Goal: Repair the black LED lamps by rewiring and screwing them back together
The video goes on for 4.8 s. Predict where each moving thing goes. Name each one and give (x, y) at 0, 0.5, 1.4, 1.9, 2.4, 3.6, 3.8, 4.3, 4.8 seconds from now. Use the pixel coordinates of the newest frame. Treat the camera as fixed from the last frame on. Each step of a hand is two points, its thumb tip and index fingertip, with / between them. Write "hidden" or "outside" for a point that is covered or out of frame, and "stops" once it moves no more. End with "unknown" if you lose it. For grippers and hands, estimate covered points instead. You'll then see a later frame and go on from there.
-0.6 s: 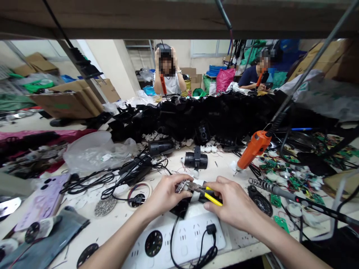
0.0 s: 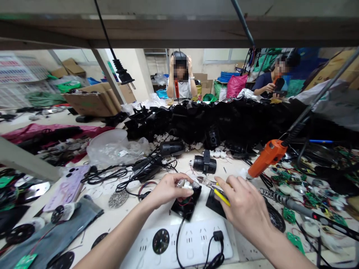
yellow-handled pliers: (215, 191) (208, 197) (205, 200) (206, 201) (203, 188) (191, 190) (190, 188) (193, 189) (193, 188)
shiny metal plate: (184, 183) (185, 188) (182, 189) (182, 192) (176, 184) (169, 187) (168, 187) (171, 182) (173, 183)
small white motor: (187, 185) (188, 190) (185, 190) (185, 193) (178, 186) (171, 189) (171, 189) (174, 183) (174, 185)
black lamp housing with circuit board and cord: (186, 202) (185, 207) (185, 208) (185, 209) (181, 203) stops
left hand: (195, 194)/(195, 186) (194, 198)/(196, 186) (192, 200)/(194, 186) (193, 202)/(195, 187) (183, 193)/(184, 181) (179, 196)/(180, 188) (178, 197)/(179, 190) (179, 190)/(179, 179) (182, 191)/(182, 180)
right hand: (223, 194)/(214, 179) (210, 206)/(204, 187) (207, 208)/(203, 191) (209, 209)/(203, 192) (207, 194)/(202, 177) (200, 192)/(190, 179) (200, 185)/(190, 177) (194, 197)/(192, 187) (195, 199)/(194, 195)

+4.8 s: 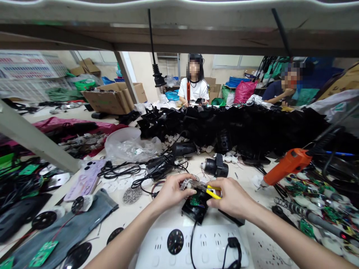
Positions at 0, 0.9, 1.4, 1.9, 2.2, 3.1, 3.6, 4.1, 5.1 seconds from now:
yellow-handled pliers: (209, 191) (204, 184) (209, 186) (210, 186) (208, 188) outside outside outside (183, 178)
shiny metal plate: (188, 184) (179, 187) (183, 187) (186, 186) (186, 187) (194, 181) (193, 182) (190, 182) (181, 191)
small white motor: (190, 185) (182, 190) (186, 191) (188, 191) (188, 192) (192, 188) (192, 190) (189, 190) (184, 195)
black lamp housing with circuit board and cord: (196, 206) (195, 203) (197, 204) (198, 204) (198, 205) (198, 200) (198, 199) (197, 201) (198, 204)
left hand: (198, 192)/(197, 181) (185, 193)/(185, 182) (190, 199)/(188, 190) (194, 198)/(190, 190) (193, 201)/(191, 191) (205, 184)/(202, 179) (204, 185)/(201, 180) (202, 185)/(197, 179) (190, 190)/(187, 182)
right hand: (211, 201)/(209, 197) (207, 185)/(197, 174) (210, 183)/(202, 174) (212, 185)/(203, 174) (213, 182)/(204, 177) outside outside outside (188, 171)/(184, 172)

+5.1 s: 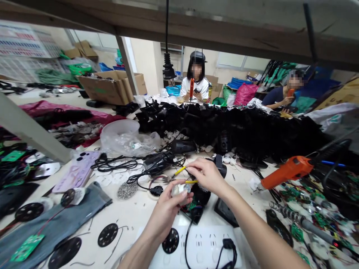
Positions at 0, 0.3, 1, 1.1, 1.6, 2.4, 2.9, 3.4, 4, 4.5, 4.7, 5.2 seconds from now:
shiny metal plate: (179, 190) (191, 186) (199, 182) (205, 181) (229, 186) (236, 200) (232, 205) (231, 208) (229, 206) (226, 202) stops
small white motor: (183, 194) (192, 189) (232, 193) (237, 200) (210, 219) hidden hidden hidden hidden hidden hidden hidden
black lamp housing with circuit board and cord: (196, 204) (196, 209) (198, 203) (200, 203) (196, 196) stops
black square lamp cover: (227, 212) (227, 212) (227, 212) (227, 212) (227, 212) (227, 212) (231, 209) (230, 209) (228, 206) (226, 202) stops
left hand: (190, 190)/(186, 181) (196, 192)/(196, 178) (208, 188)/(201, 173) (212, 187)/(205, 172) (235, 193)/(225, 175) (235, 206)/(232, 195) (225, 210)/(225, 215) (229, 210)/(229, 215) (225, 209)/(227, 211) (222, 206)/(224, 208) (221, 207)/(224, 209) (225, 210)/(224, 212)
right hand: (187, 170)/(183, 170) (197, 192)/(190, 182) (229, 196)/(232, 192) (234, 205)/(236, 202) (222, 226)/(211, 215) (241, 210)/(239, 197) (239, 206)/(228, 195) (236, 205)/(226, 197) (238, 202)/(230, 200) (235, 202)/(230, 202) (236, 204)/(228, 205) (236, 211)/(225, 208)

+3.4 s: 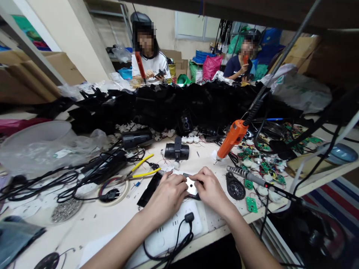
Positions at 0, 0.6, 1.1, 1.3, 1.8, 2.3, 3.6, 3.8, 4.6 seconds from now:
black square lamp cover: (192, 187) (190, 184) (187, 182) (187, 181) (187, 182) (187, 183) (192, 186) (188, 185) (190, 183)
small clear round lens: hidden (175, 164) (175, 164) (175, 164) (175, 164) hidden (188, 178) (184, 168) (184, 172)
left hand: (187, 190)/(189, 194) (185, 190)/(188, 190) (183, 188)/(186, 189) (182, 189)/(186, 189) (184, 190)/(186, 192) (170, 169)/(180, 169) (189, 181)/(192, 175) (188, 174)/(190, 166) (187, 154)/(185, 165)
right hand: (198, 181)/(188, 178) (200, 177)/(192, 179) (196, 179)/(190, 181) (195, 181)/(187, 185) (196, 187)/(186, 188) (196, 186)/(187, 188) (201, 184)/(192, 177) (197, 182)/(192, 175) (186, 178)/(184, 166)

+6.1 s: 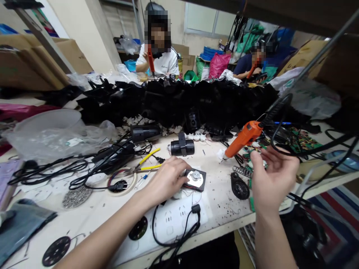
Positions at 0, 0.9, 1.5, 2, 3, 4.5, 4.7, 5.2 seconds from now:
orange electric screwdriver: (243, 139) (232, 145) (233, 159) (233, 168) (261, 171) (282, 190) (255, 161) (230, 156)
left hand: (186, 177)/(191, 171) (167, 186)/(168, 181) (60, 211)/(65, 210) (80, 197)/(77, 200) (169, 191)/(170, 196) (205, 194)/(203, 198) (206, 198)/(202, 198) (193, 180)/(198, 180)
right hand: (247, 152)/(264, 145) (247, 148)/(222, 134) (252, 152)/(226, 149) (254, 155)/(232, 155) (265, 180)/(238, 149) (226, 171)/(234, 150) (215, 153)/(225, 148) (206, 152)/(214, 149)

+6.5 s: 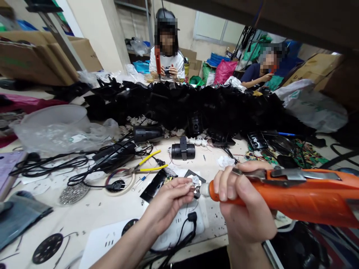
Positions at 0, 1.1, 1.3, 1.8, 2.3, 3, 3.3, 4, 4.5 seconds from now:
orange electric screwdriver: (283, 194) (212, 158) (209, 156) (199, 151) (226, 150) (236, 144) (236, 144) (247, 151) (222, 157)
left hand: (191, 187)/(191, 182) (187, 194)/(191, 197) (187, 194)/(190, 197) (186, 195)/(189, 196) (180, 195)/(189, 193) (195, 183)/(196, 178) (195, 183)/(194, 179) (201, 183)/(196, 176) (194, 185)/(195, 180)
right hand: (241, 176)/(247, 171) (190, 154)/(196, 151) (187, 154)/(194, 151) (180, 153)/(183, 151) (201, 147)/(206, 141) (213, 186)/(220, 165) (197, 196)/(195, 173) (231, 151)/(238, 148) (242, 161)/(209, 155)

